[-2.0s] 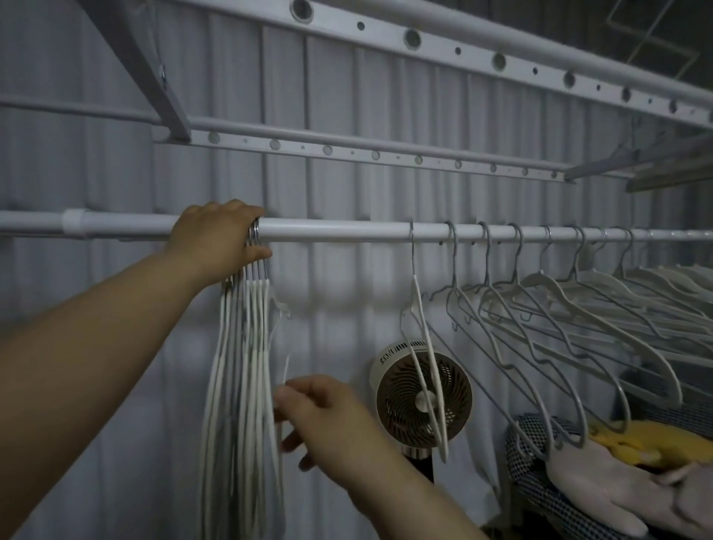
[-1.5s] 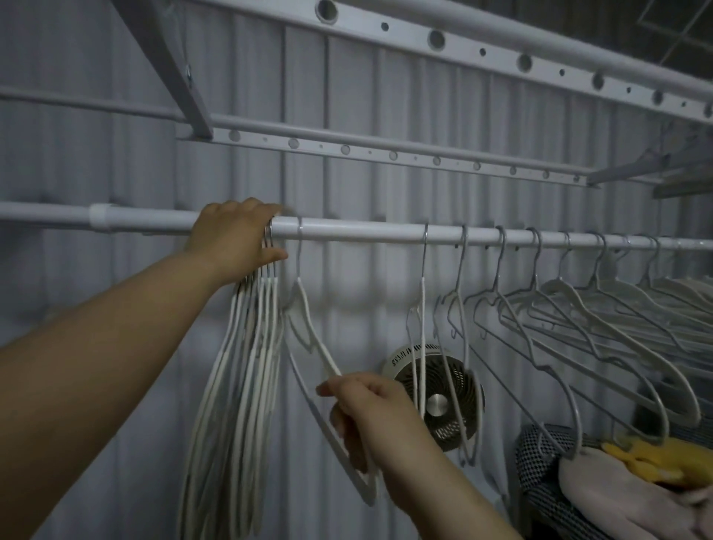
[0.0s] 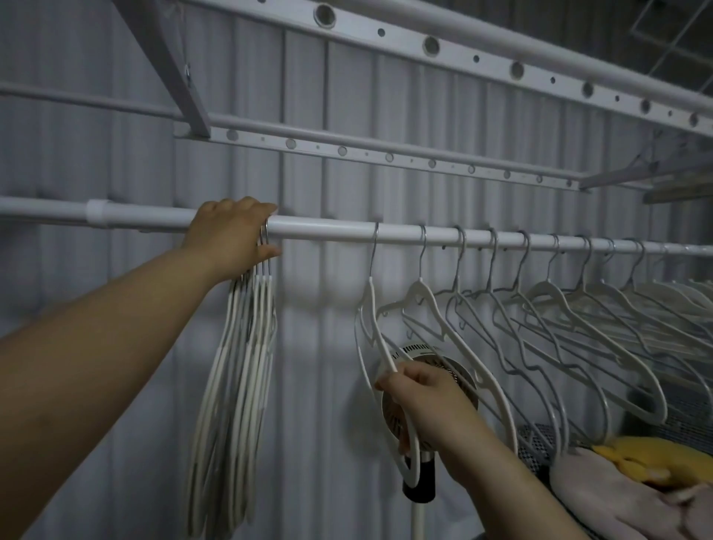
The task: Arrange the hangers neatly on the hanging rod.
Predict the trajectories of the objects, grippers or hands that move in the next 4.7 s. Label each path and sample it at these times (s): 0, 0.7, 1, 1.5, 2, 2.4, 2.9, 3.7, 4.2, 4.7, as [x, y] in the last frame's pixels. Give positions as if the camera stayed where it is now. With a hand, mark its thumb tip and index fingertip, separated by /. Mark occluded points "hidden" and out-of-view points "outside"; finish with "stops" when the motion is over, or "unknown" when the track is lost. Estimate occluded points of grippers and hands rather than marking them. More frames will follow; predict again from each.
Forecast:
bunch of white and grey hangers: [237, 384] [235, 387] [217, 390] [226, 391] [235, 388] [230, 391] [214, 396] [197, 396] [226, 388] [187, 393]
white hanger with metal hook: [390, 367] [423, 367] stops
white hanger with metal hook: hidden hidden [269, 392] [326, 378] [364, 371] [339, 370] stops
white hanger with metal hook: hidden hidden hidden [285, 382] [268, 388] hidden hidden [202, 397] [232, 384] [279, 374]
left hand: [281, 246]/[276, 201] [274, 245]/[279, 197] [274, 244]/[275, 201] [272, 244]/[272, 201] [275, 246]/[275, 204] [273, 246]/[268, 195] [255, 243]/[257, 198] [250, 235]/[261, 189] [260, 232]/[258, 213] [233, 236]/[236, 216]
right hand: [378, 377]/[381, 388] [250, 352]/[270, 337] [260, 374]/[261, 360] [329, 360]/[321, 346] [371, 363]/[357, 355] [358, 346]/[357, 329] [218, 379]/[238, 348] [191, 384]/[216, 361] [242, 382]/[202, 366] [288, 390]/[256, 380]

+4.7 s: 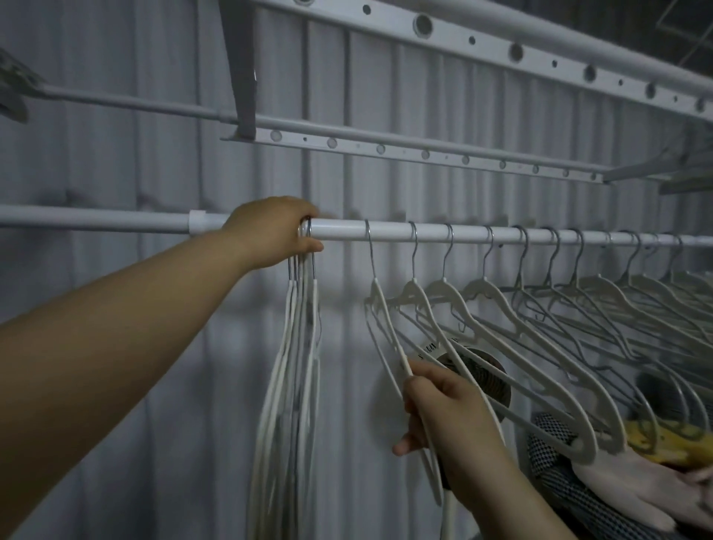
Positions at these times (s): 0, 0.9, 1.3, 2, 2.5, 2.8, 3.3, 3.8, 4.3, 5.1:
bunch of white and grey hangers: [290, 395] [276, 398] [263, 402] [223, 407] [223, 405] [212, 407] [209, 401] [241, 401] [250, 416] hidden
white hanger with metal hook: [402, 376] [418, 389] stops
white hanger with metal hook: hidden [305, 397] [332, 395] [376, 385] stops
grey wire hanger: hidden hidden hidden hidden [239, 420] [213, 426] [289, 406] [308, 414] [305, 408] [305, 408]
left hand: [324, 242]/[320, 222] [309, 243]/[311, 209] [298, 243]/[297, 211] [259, 240]/[259, 206] [259, 242]/[256, 208] [256, 242]/[252, 208] [239, 240]/[236, 200] [241, 240]/[229, 183] [261, 346]/[257, 394] [232, 369]/[225, 392]
right hand: [404, 391]/[385, 383] [265, 379]/[308, 327] [320, 391]/[324, 358] [292, 397]/[282, 351] [234, 409]/[226, 386] [201, 399]/[207, 434] [280, 383]/[262, 404] [307, 379]/[304, 362] [243, 362]/[240, 351] [250, 365]/[246, 342]

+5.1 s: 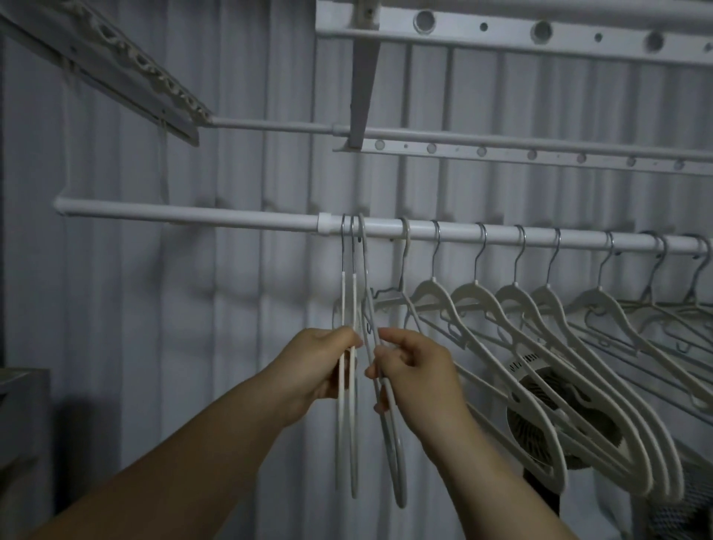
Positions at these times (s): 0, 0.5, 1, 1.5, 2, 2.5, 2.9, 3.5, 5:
white hanger with metal hook: [482, 373] [482, 373] [482, 373] [482, 373] [482, 373] [482, 373] [498, 362] [467, 358] [448, 372]
grey wire hanger: [423, 373] [423, 373] [423, 373] [423, 373] [423, 373] [417, 388] [428, 386] [395, 383] [368, 391]
grey wire hanger: [383, 390] [387, 387] [362, 387] [350, 385] [334, 382] stops
white hanger with metal hook: [353, 384] [339, 373] [303, 356] [285, 371] [292, 372] stops
white hanger with metal hook: [340, 381] [325, 370] [288, 357] [271, 368] stops
left hand: [360, 342]/[359, 357] [354, 327]/[366, 342] [317, 313]/[330, 328] [293, 324]/[304, 339] [263, 276]/[263, 308] [433, 215]/[422, 185] [421, 237]/[405, 230] [398, 238]/[381, 230] [351, 265]/[318, 274]
right hand: [376, 340]/[370, 321] [387, 339]/[381, 318] [369, 338]/[364, 314] [349, 339]/[347, 317] [442, 350]/[447, 323] [475, 385]/[484, 355] [508, 370]/[484, 374] [505, 382]/[476, 360] [378, 366]/[390, 319]

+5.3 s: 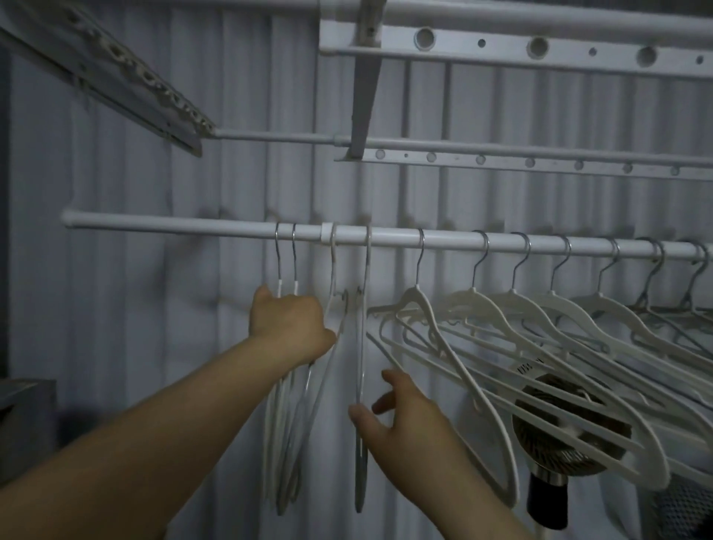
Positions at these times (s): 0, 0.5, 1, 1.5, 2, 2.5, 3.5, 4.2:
grey wire hanger: [361, 395] [368, 392] [389, 391] [377, 385] stops
grey wire hanger: [312, 390] [300, 377] [310, 390] [299, 384] [345, 393] stops
white hanger with metal hook: [286, 390] [277, 378] [292, 385] [278, 389] [253, 381] [247, 375] [228, 376] [225, 378]
white hanger with metal hook: [272, 387] [255, 379] [267, 383] [262, 383] [250, 377] [232, 374] [202, 372] [218, 374]
left hand: [332, 319]/[308, 337] [312, 293]/[296, 316] [335, 313]/[303, 330] [291, 325]/[284, 349] [244, 336]/[251, 338] [200, 329]/[213, 315] [170, 325]/[182, 308] [183, 311]/[193, 323]
right hand: [347, 388]/[379, 347] [367, 395]/[369, 362] [385, 394]/[387, 355] [377, 387]/[386, 343] [261, 330]/[277, 288] [203, 349]/[260, 322] [228, 360]/[229, 354] [187, 343]/[240, 325]

